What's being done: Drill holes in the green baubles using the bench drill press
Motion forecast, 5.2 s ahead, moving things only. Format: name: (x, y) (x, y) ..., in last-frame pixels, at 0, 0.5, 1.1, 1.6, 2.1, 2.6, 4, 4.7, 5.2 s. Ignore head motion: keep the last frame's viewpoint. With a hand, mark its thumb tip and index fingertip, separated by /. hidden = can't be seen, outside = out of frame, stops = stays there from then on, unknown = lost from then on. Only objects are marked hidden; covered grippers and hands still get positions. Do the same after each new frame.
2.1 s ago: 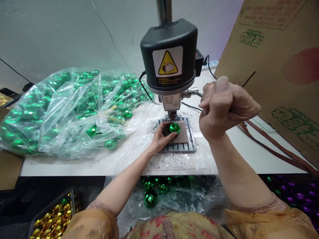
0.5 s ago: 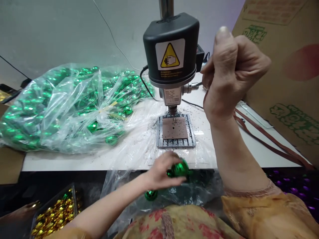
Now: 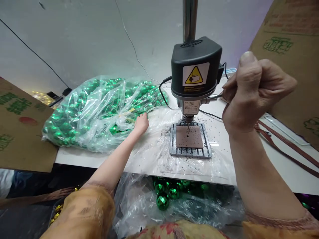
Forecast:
green faceted bauble: hidden (144, 115) (176, 126) (184, 129) (188, 131) (189, 132) (188, 132) hidden hidden
drill press lever with red knob: (221, 96) (223, 95) (228, 94) (230, 95) (230, 94) (226, 97) (227, 98) (230, 90) (224, 79)
open clear bag with some green baubles: (174, 201) (174, 201) (174, 201) (174, 201) (174, 201) (174, 201) (174, 201) (169, 195) (166, 189)
left hand: (147, 118)/(148, 116) (149, 117)/(149, 112) (175, 125)/(174, 119) (188, 133)/(184, 122) (191, 135)/(187, 125) (194, 136)/(187, 127) (193, 135)/(186, 127) (186, 199)/(193, 190) (164, 200)/(166, 185)
right hand: (248, 55)/(224, 89) (247, 56)/(225, 90) (250, 53)/(227, 91) (245, 59)/(229, 92) (248, 56)/(228, 92) (245, 72)/(226, 103) (244, 72)/(225, 101) (249, 39)/(227, 81) (250, 14)/(220, 57)

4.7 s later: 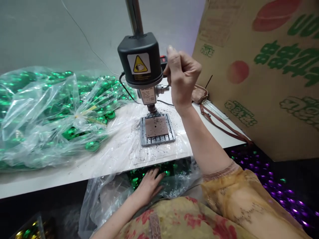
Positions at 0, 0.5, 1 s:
drill press lever with red knob: (169, 81) (168, 73) hidden
open clear bag with some green baubles: (145, 186) (142, 185) (143, 193)
left hand: (161, 184)/(166, 174) (142, 193)/(143, 179) (129, 206)/(129, 182)
right hand: (169, 41)/(167, 74) (170, 23)/(164, 56) unknown

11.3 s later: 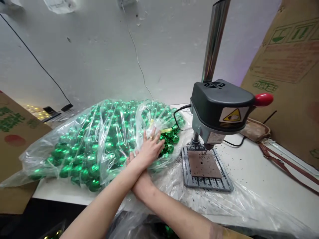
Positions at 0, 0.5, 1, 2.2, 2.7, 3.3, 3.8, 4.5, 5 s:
green faceted bauble: hidden hidden hidden (193, 156) (199, 154) (204, 158) stops
drill press lever with red knob: (257, 104) (257, 104) (257, 104) (253, 104) (254, 102) (251, 108) (261, 129) (254, 135) (251, 137)
large clear bag full of green baubles: (104, 143) (107, 144) (113, 151) (136, 150) stops
left hand: (163, 145)/(167, 140) (144, 145)/(142, 136) (145, 151)/(148, 139) (191, 150)/(189, 146) (200, 153)/(194, 147) (210, 163)/(202, 151) stops
right hand: (122, 175)/(122, 163) (154, 174)/(155, 165) (163, 183)/(159, 179) (256, 77)/(251, 84) (252, 68)/(249, 79) (257, 60)/(255, 89) (291, 100)/(272, 130) (288, 130)/(266, 151) (279, 144)/(273, 162)

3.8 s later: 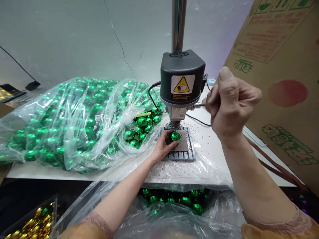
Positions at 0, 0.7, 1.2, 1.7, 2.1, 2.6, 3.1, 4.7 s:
green faceted bauble: (175, 137) (175, 137) (176, 137) (175, 136) (175, 156) hidden hidden hidden
green faceted bauble: hidden hidden hidden hidden hidden (143, 125) (164, 132) (175, 136)
drill press lever with red knob: (206, 104) (203, 110) (203, 113) (204, 115) (207, 105) (206, 104) (207, 104) (208, 108)
left hand: (179, 141)/(174, 131) (179, 141)/(175, 131) (179, 141)/(175, 131) (179, 141)/(174, 131) (181, 162)/(176, 153) (148, 132)/(153, 127) (165, 133)/(163, 125) (180, 140)/(174, 131)
right hand: (223, 69)/(210, 103) (219, 101)/(206, 124) (213, 116)/(213, 133) (209, 119)/(207, 132) (230, 65)/(211, 97) (224, 67)/(209, 99) (228, 66)/(209, 98) (225, 88)/(210, 114)

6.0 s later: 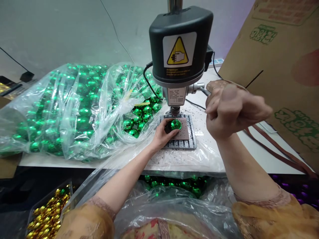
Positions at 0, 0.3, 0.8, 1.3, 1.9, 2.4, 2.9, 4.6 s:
green faceted bauble: (175, 125) (172, 138) hidden hidden hidden hidden hidden hidden
green faceted bauble: hidden hidden (147, 116) (149, 113) (169, 123) (175, 121) (175, 126) (176, 126)
drill press lever with red knob: (208, 94) (211, 84) (210, 84) (212, 82) (215, 82) (216, 82) (214, 82) hidden
left hand: (180, 129)/(174, 119) (178, 141)/(171, 133) (150, 117)/(151, 112) (157, 116)/(152, 108) (170, 121)/(164, 117) (176, 125)/(171, 115) (179, 131)/(173, 120) (179, 131)/(174, 120)

